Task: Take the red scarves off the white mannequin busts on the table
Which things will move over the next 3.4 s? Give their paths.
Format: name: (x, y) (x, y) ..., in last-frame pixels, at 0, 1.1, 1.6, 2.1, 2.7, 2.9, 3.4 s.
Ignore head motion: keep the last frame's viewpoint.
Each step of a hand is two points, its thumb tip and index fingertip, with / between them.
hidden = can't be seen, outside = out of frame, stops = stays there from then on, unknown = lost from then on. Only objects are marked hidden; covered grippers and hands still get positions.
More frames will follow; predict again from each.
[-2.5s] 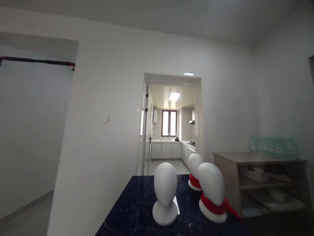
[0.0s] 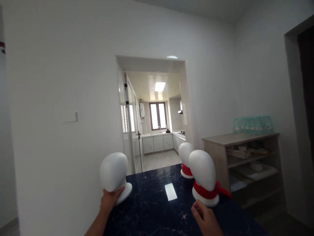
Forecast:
white mannequin bust with red scarf: (204, 177) (204, 177) (204, 177) (190, 178) (171, 179) (157, 185) (151, 191)
right hand: (191, 206)/(194, 214) (210, 189)/(210, 192) unknown

